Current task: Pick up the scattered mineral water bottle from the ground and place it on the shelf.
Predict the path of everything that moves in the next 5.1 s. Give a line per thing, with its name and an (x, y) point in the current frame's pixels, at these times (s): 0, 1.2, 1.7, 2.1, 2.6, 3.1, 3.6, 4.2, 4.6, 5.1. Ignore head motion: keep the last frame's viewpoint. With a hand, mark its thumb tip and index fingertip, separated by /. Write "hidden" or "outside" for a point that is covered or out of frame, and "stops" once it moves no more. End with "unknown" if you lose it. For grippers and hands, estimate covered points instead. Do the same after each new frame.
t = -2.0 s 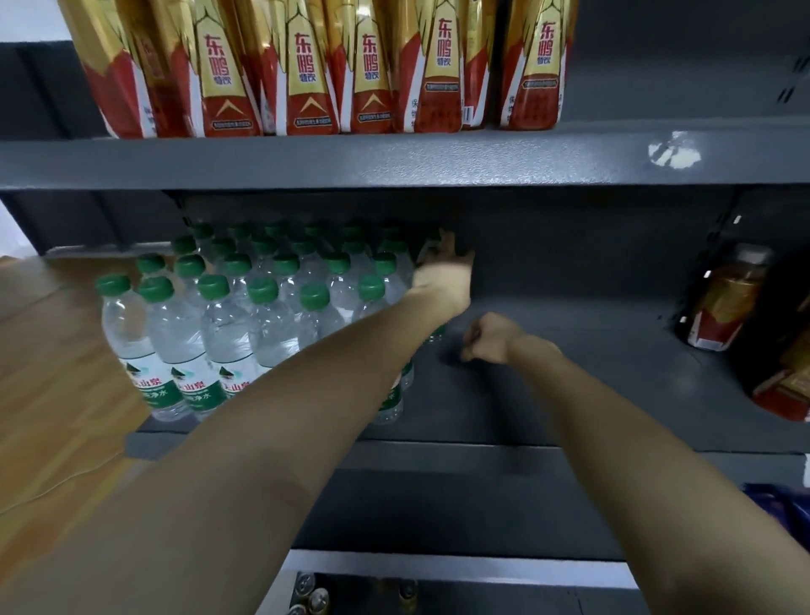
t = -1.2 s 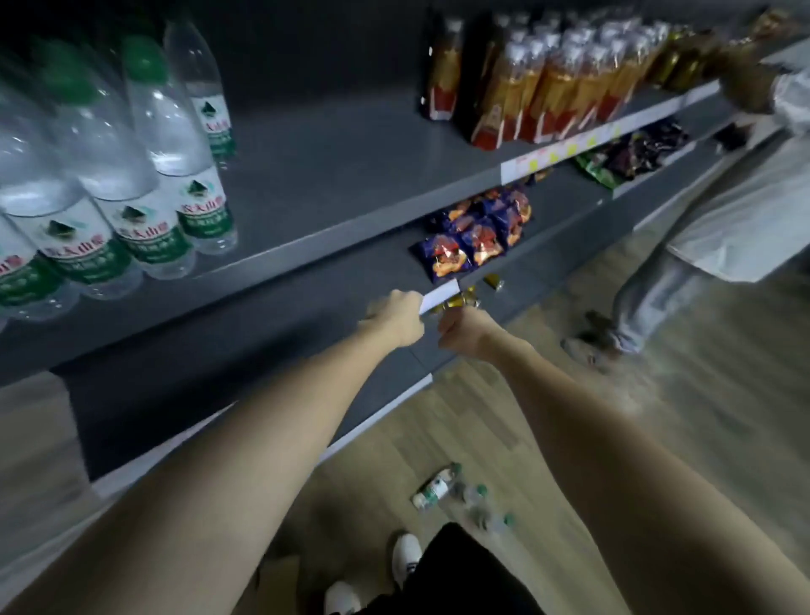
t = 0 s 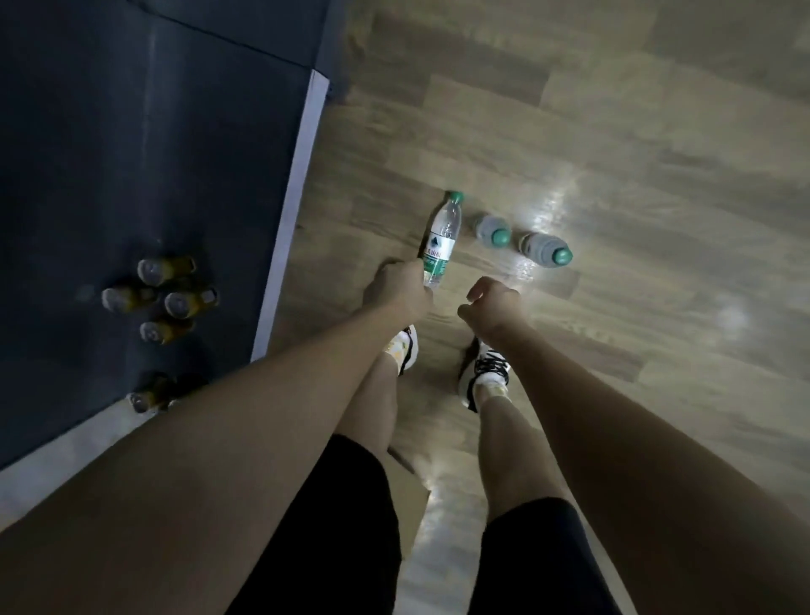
clear water bottle with green cap: (442, 240) (426, 252) (337, 222) hidden hidden hidden hidden hidden hidden hidden
left hand: (425, 285)/(419, 279) (394, 269)/(394, 272) (316, 287)/(320, 287) unknown
right hand: (464, 310)/(469, 299) (412, 279)/(438, 262) (353, 299)/(377, 233) unknown

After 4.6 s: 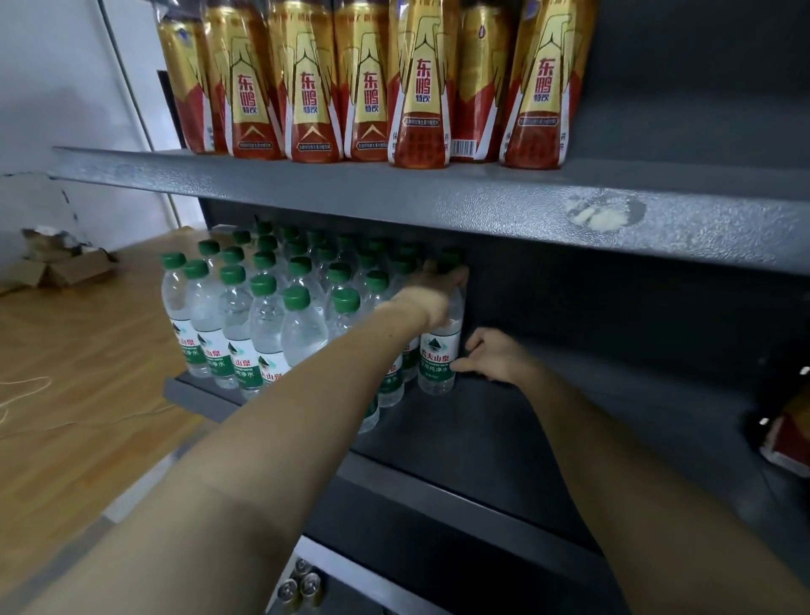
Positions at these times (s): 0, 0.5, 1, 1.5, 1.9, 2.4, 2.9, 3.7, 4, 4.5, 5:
clear water bottle with green cap: (442, 328) (449, 324) (453, 311) stops
left hand: (454, 321)/(456, 294) (437, 333)/(452, 295) (456, 478)/(459, 474) outside outside outside outside outside outside outside outside
right hand: (446, 368)/(466, 355) (455, 369)/(476, 363) (494, 527)/(509, 521) outside outside outside outside outside outside outside outside

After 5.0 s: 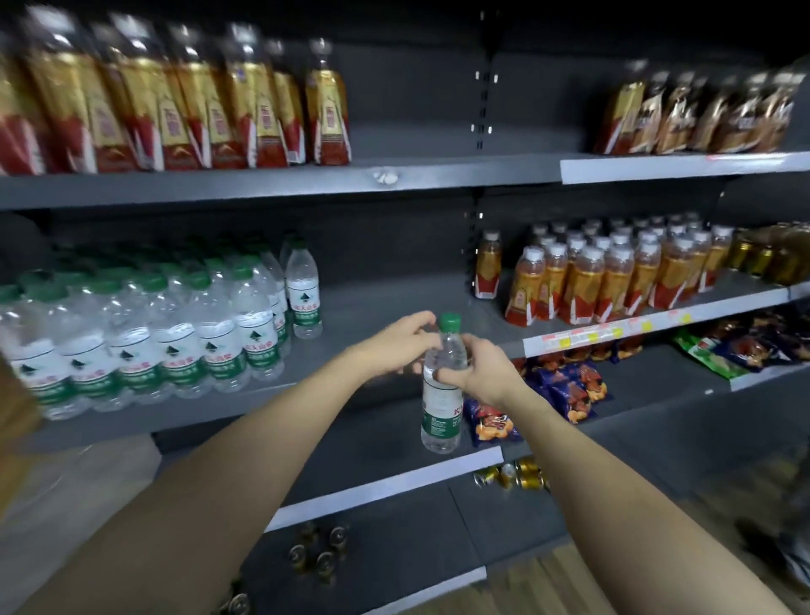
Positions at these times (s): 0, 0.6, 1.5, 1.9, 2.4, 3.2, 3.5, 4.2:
clear water bottle with green cap: (444, 384) (307, 345) (299, 310) stops
left hand: (441, 344)/(439, 341) (320, 289)/(299, 289) (310, 281)/(305, 268) (315, 271)/(287, 267) (315, 269)/(279, 255) (379, 370)/(372, 370) (474, 511)/(458, 510) outside
right hand: (431, 375)/(442, 353) (310, 355)/(322, 324) (315, 334)/(324, 323) (289, 333)/(305, 315) (296, 332)/(306, 315) (401, 406)/(406, 403) (487, 565)/(493, 563) outside

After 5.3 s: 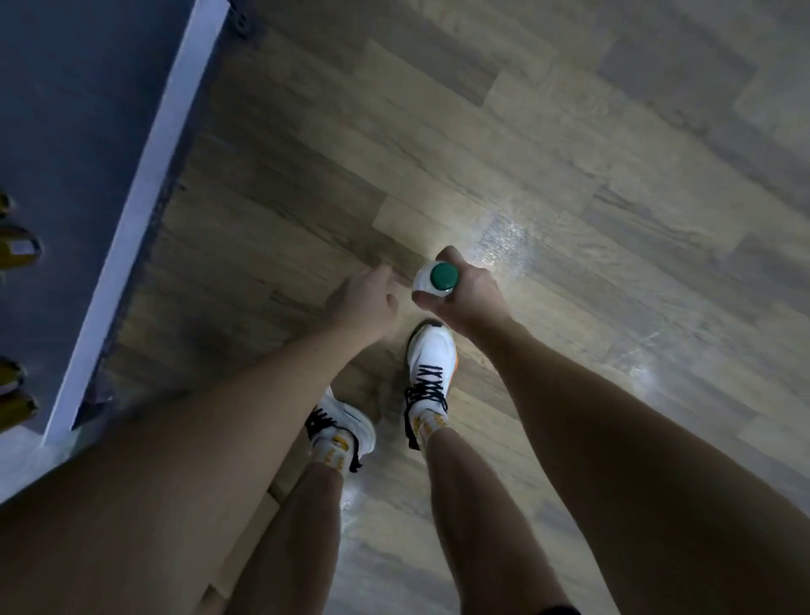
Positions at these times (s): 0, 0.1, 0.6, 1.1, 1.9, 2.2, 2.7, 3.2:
left hand: (388, 292)/(387, 287) (368, 295)/(367, 283) unknown
right hand: (417, 296)/(439, 273) (400, 302)/(425, 273) unknown

